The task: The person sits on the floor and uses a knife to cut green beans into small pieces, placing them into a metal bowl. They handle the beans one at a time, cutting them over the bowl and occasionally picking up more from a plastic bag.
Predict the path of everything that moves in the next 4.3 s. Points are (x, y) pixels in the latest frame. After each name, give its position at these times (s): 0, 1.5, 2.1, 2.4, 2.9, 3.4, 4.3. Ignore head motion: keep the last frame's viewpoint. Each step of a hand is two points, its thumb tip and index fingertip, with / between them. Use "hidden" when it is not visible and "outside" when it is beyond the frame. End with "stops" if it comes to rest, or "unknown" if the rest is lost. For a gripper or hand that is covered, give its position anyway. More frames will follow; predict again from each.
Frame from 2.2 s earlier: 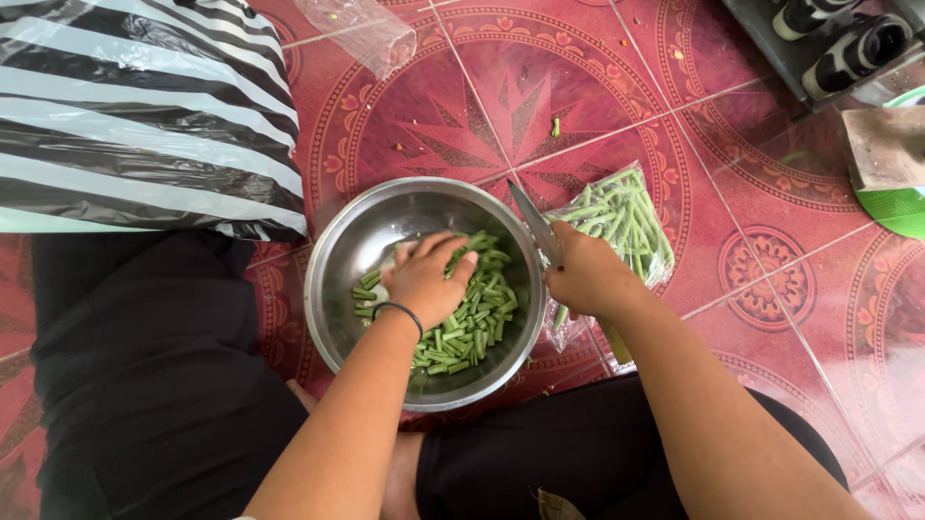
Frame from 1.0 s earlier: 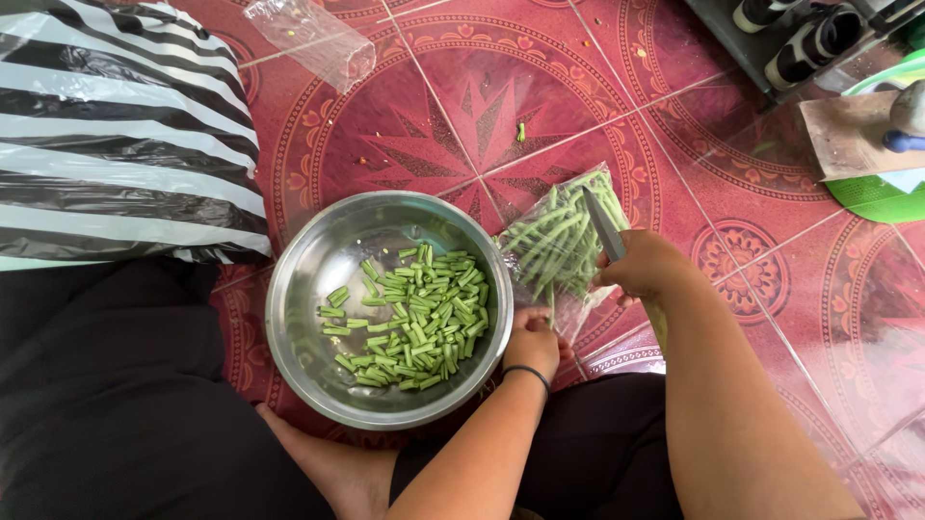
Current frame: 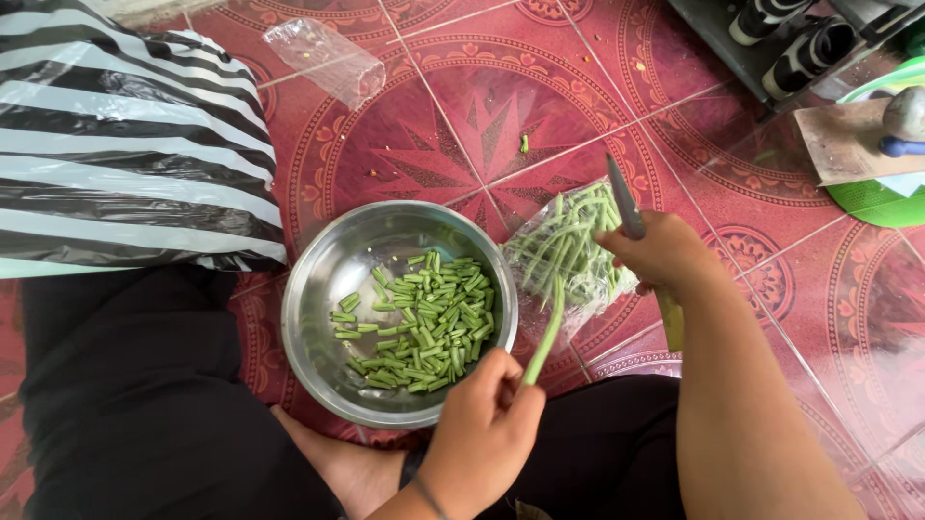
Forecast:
kitchen knife with wooden handle: (636, 234) (502, 267) (514, 268) (556, 255) (609, 239) (549, 260) (533, 264)
long green bean: (548, 335) (387, 345) (377, 338) (415, 278) (398, 242) (366, 260) (358, 290)
left hand: (533, 388)/(520, 393) (454, 315)/(452, 285) (456, 317)/(459, 281) (392, 262)/(380, 230) (304, 232)/(306, 196) (410, 247)/(415, 242) (478, 279)/(455, 260)
right hand: (599, 244)/(614, 249) (488, 285)/(498, 256) (490, 296)/(505, 270) (526, 270)/(537, 263) (558, 260)/(547, 247) (532, 280)/(525, 221) (502, 285)/(515, 263)

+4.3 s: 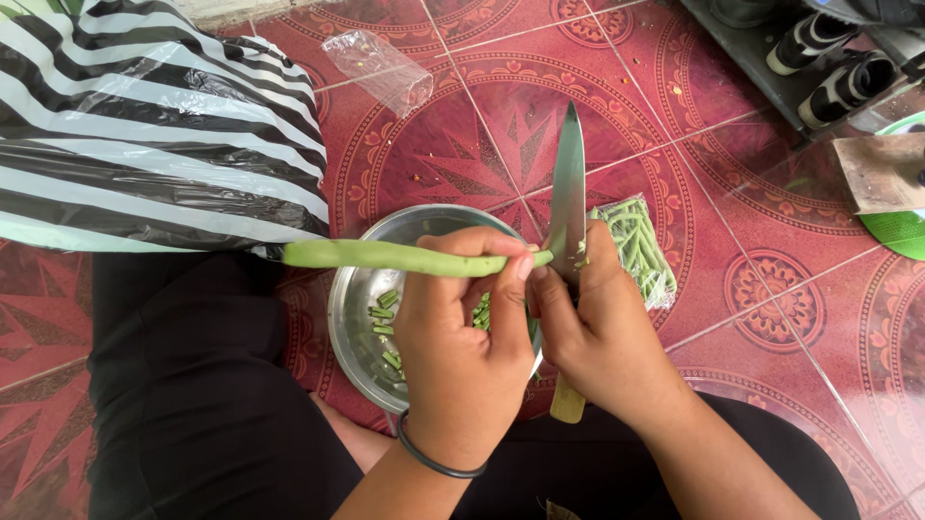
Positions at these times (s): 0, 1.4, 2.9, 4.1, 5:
kitchen knife with wooden handle: (568, 253) (572, 246) (536, 271) (526, 262) (528, 289)
long green bean: (416, 260) (481, 273) (478, 283) (469, 309) (461, 300)
left hand: (523, 256)/(505, 237) (497, 272)/(500, 252) (490, 288)/(496, 271) (507, 292)/(489, 276) (500, 318)/(483, 298)
right hand: (537, 271)/(551, 251) (549, 274)/(558, 252) (532, 302)/(522, 286) (514, 289)/(533, 233) (520, 314)/(518, 302)

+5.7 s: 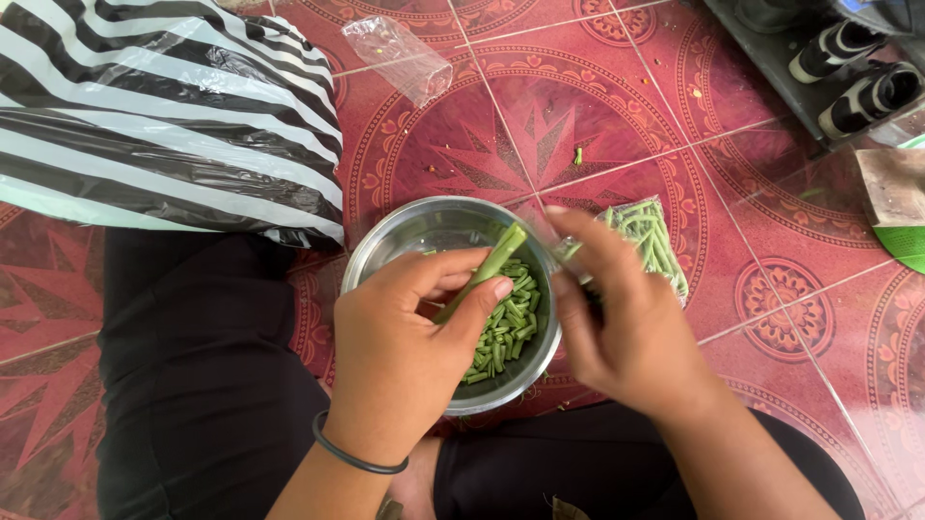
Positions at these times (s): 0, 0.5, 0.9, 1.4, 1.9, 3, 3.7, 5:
kitchen knife with wooden handle: (564, 260) (527, 278) (536, 273) (554, 273) (556, 288) (552, 264) (554, 262) (554, 296)
long green bean: (478, 277) (486, 307) (500, 303) (474, 283) (476, 281) (481, 262) (509, 300) (511, 303)
left hand: (504, 284)/(491, 256) (518, 290)/(504, 284) (537, 300)/(516, 281) (497, 297)/(496, 265) (495, 294)/(494, 271) (498, 270)/(483, 254) (548, 303)/(530, 286) (541, 316)/(522, 292)
right hand: (557, 280)/(564, 214) (533, 300)/(522, 239) (536, 298)/(548, 254) (543, 299)/(536, 268) (557, 312)/(541, 303) (550, 287)/(556, 213) (531, 286)/(563, 240) (553, 320)/(543, 311)

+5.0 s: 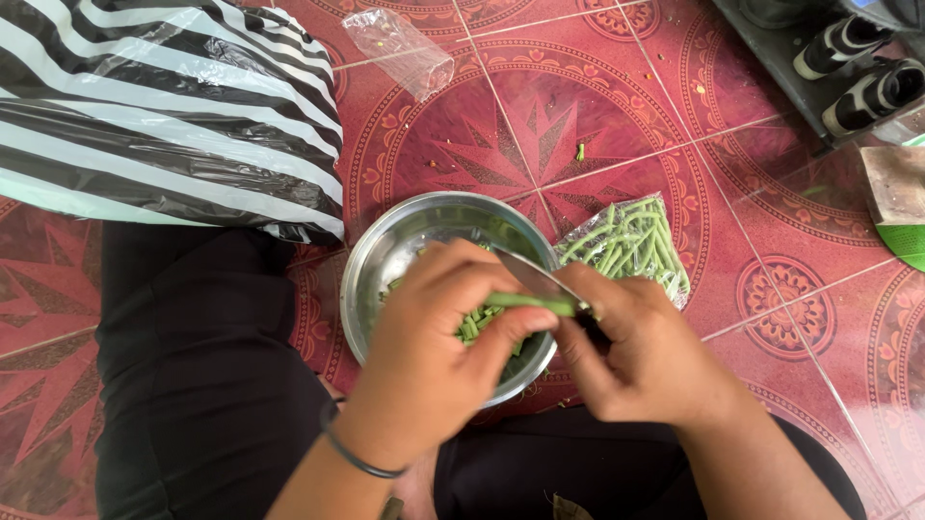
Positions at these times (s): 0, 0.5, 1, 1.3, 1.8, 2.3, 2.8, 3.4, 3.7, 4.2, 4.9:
kitchen knife with wooden handle: (561, 295) (574, 264) (561, 272) (556, 269) (568, 265) (564, 276) (557, 289) (574, 268) (541, 273) (550, 269) (558, 289)
long green bean: (517, 302) (481, 269) (499, 292) (493, 287) (540, 306) (489, 276) (509, 298) (519, 280) (499, 273) (518, 294) (506, 288)
left hand: (548, 316)/(529, 291) (507, 272)/(486, 253) (538, 285)/(521, 268) (531, 279)/(512, 265) (562, 309)/(557, 293) (518, 286)/(508, 257) (539, 313)/(522, 291) (516, 299)/(515, 265) (514, 282)/(498, 266) (540, 301)/(527, 280) (519, 303)/(512, 276)
right hand: (559, 320)/(549, 310) (561, 280)/(572, 216) (542, 290)/(559, 246) (540, 292)/(554, 243) (543, 296)/(569, 260) (552, 301)/(552, 291) (554, 321)/(550, 306) (558, 298)/(548, 282) (544, 294)/(545, 216) (546, 296)/(557, 255) (554, 317)/(547, 300)

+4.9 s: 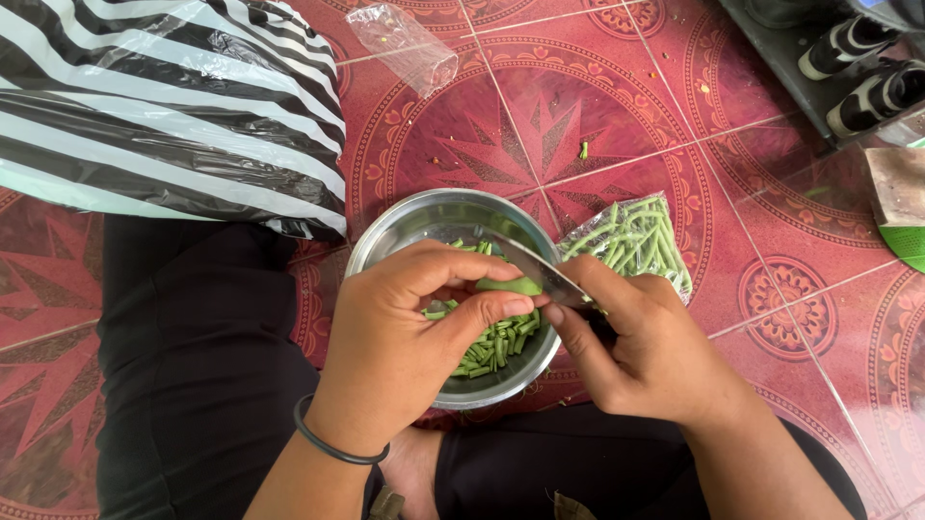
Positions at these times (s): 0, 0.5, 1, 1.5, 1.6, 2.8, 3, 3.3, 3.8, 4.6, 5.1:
kitchen knife with wooden handle: (561, 287) (563, 293) (549, 292) (531, 275) (528, 277) (689, 234) (683, 240) (682, 235) (683, 232) (633, 253) (548, 254)
long green bean: (509, 286) (527, 300) (538, 306) (508, 263) (510, 269) hidden hidden hidden hidden hidden hidden
curved green bean: hidden hidden hidden hidden hidden hidden hidden hidden (603, 302) (551, 313) (504, 297)
left hand: (522, 301)/(514, 273) (535, 314)/(518, 291) (539, 320)/(531, 292) (507, 281)/(484, 266) (512, 281)/(490, 272) (604, 385)/(613, 374) (602, 350)/(589, 305) (597, 331)/(556, 294) (613, 331)/(601, 332) (578, 326)/(558, 282) (533, 285)/(525, 268)
right hand: (556, 315)/(550, 298) (563, 328)/(550, 302) (548, 330)/(542, 311) (544, 300)/(533, 214) (541, 299)/(526, 215) (661, 239)/(650, 222) (657, 243)/(647, 233) (656, 240)/(647, 232) (659, 235)/(650, 228) (590, 268)/(588, 269) (561, 287)/(560, 234)

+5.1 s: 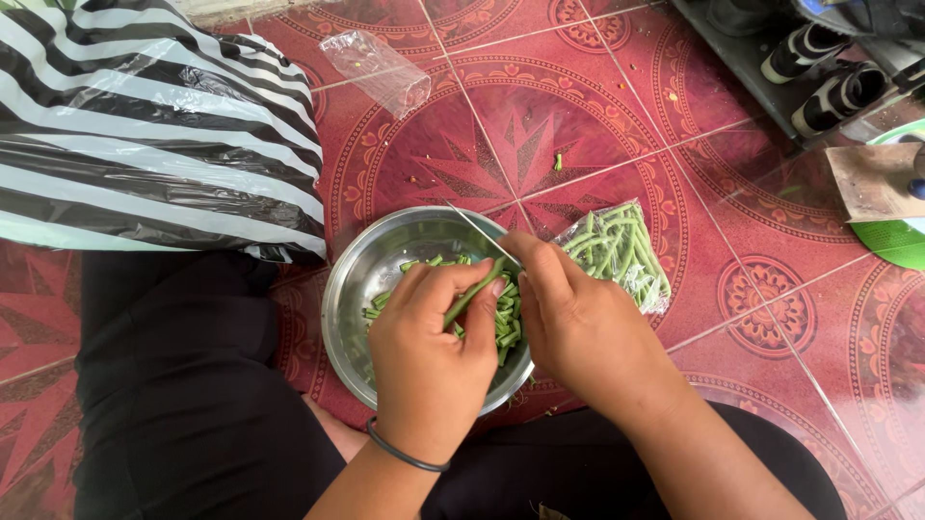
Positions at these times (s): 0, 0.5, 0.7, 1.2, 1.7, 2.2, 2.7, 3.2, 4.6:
kitchen knife with wooden handle: (509, 256) (546, 270) (559, 270) (650, 230) (583, 259) (532, 264) (555, 262) (546, 272) (577, 249)
curved green bean: (465, 299) (473, 304) (474, 294) (427, 260) (436, 249) (417, 240) (461, 255) (469, 225) (469, 289)
left hand: (493, 285)/(484, 270) (504, 296)/(516, 270) (512, 292)/(509, 270) (384, 228)/(373, 210) (445, 236)/(431, 207) (472, 243)/(448, 217) (523, 264)/(503, 225) (494, 265)/(492, 211) (501, 286)/(503, 268)
right hand: (523, 287)/(518, 236) (527, 292)/(546, 277) (524, 288)/(532, 280) (613, 231)/(616, 248) (530, 285)/(527, 284) (519, 282)/(540, 235) (531, 285)/(547, 260) (529, 297)/(534, 276) (569, 270)/(554, 269)

